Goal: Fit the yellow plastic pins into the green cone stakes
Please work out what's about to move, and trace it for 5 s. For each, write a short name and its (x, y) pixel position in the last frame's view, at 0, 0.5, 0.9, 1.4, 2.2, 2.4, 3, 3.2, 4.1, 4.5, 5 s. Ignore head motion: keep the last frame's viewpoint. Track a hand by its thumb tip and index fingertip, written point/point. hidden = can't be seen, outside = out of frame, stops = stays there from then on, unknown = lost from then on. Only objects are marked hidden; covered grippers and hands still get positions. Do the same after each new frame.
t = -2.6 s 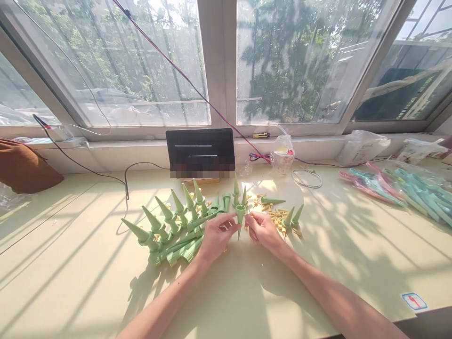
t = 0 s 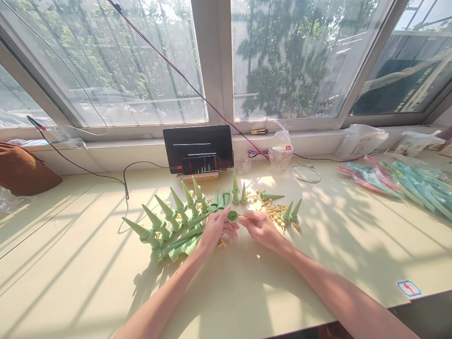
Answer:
green cone stake: (232, 218) (233, 218) (234, 218) (234, 217) (239, 211) (240, 209) (241, 209) (241, 210) (238, 223) (239, 223) (239, 219)
left hand: (233, 206)/(239, 221) (234, 207)/(239, 212) (235, 208)/(239, 210) (236, 208)/(239, 209) (239, 214)/(239, 208) (241, 216)/(240, 206) (241, 219)/(240, 208) (241, 219)/(241, 208) (239, 212)/(237, 233) (241, 217)/(235, 233) (241, 220)/(234, 233)
right hand: (241, 219)/(249, 230) (239, 221)/(255, 228) (240, 221)/(253, 229) (239, 219)/(252, 230) (244, 211)/(249, 223) stops

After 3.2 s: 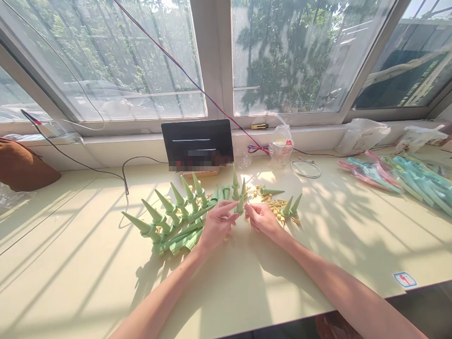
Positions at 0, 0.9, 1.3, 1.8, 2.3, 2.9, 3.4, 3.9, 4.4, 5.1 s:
green cone stake: (241, 205) (237, 217) (238, 218) (238, 213) stops
left hand: (241, 214)/(241, 203) (238, 207)/(236, 227) (241, 212)/(235, 227) (241, 215)/(234, 228) (241, 216)/(238, 225) (240, 215)/(229, 227) (240, 213)/(241, 219) (236, 205)/(237, 210) (239, 206)/(239, 214) (238, 207)/(242, 219)

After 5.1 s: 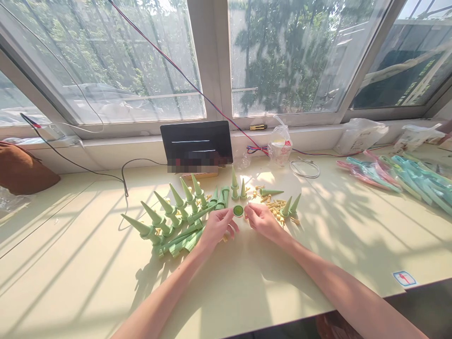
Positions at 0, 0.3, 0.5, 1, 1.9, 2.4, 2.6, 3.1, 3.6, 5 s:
left hand: (238, 208)/(242, 220) (239, 207)/(238, 222) (238, 208)/(238, 222) (238, 208)/(239, 222) (236, 209)/(237, 224) (237, 209)/(236, 225) (237, 209)/(236, 224) (238, 210)/(243, 212) stops

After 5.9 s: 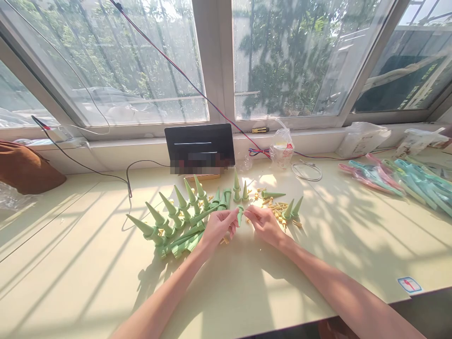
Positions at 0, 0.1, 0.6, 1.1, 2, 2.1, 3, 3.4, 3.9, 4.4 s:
left hand: (240, 210)/(239, 226) (240, 210)/(240, 226) (240, 211)/(240, 226) (243, 214)/(242, 225) (245, 218)/(242, 222) (245, 219)/(242, 221) (243, 217)/(242, 212) (244, 218)/(243, 214) (243, 213)/(243, 212) (241, 211)/(239, 207)

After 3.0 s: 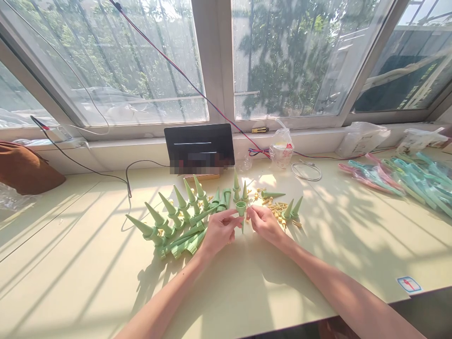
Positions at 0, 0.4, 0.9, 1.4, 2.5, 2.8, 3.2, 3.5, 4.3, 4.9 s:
left hand: (243, 217)/(241, 213) (244, 219)/(243, 214) (242, 214)/(243, 213) (241, 211)/(239, 208) (239, 209)/(240, 227) (239, 209)/(241, 227) (239, 210)/(244, 225) (240, 211)/(242, 226) (240, 212)/(238, 222) (241, 214)/(240, 215)

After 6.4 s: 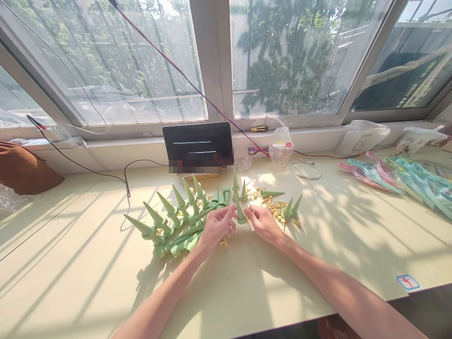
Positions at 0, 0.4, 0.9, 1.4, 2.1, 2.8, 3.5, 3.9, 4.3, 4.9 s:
left hand: (237, 207)/(238, 221) (237, 206)/(237, 219) (238, 208)/(236, 222) (241, 213)/(237, 220) (244, 217)/(244, 221) (248, 225)/(245, 218) (246, 222)/(244, 212) (244, 220)/(243, 212) (243, 220)/(242, 223) (240, 219)/(238, 225)

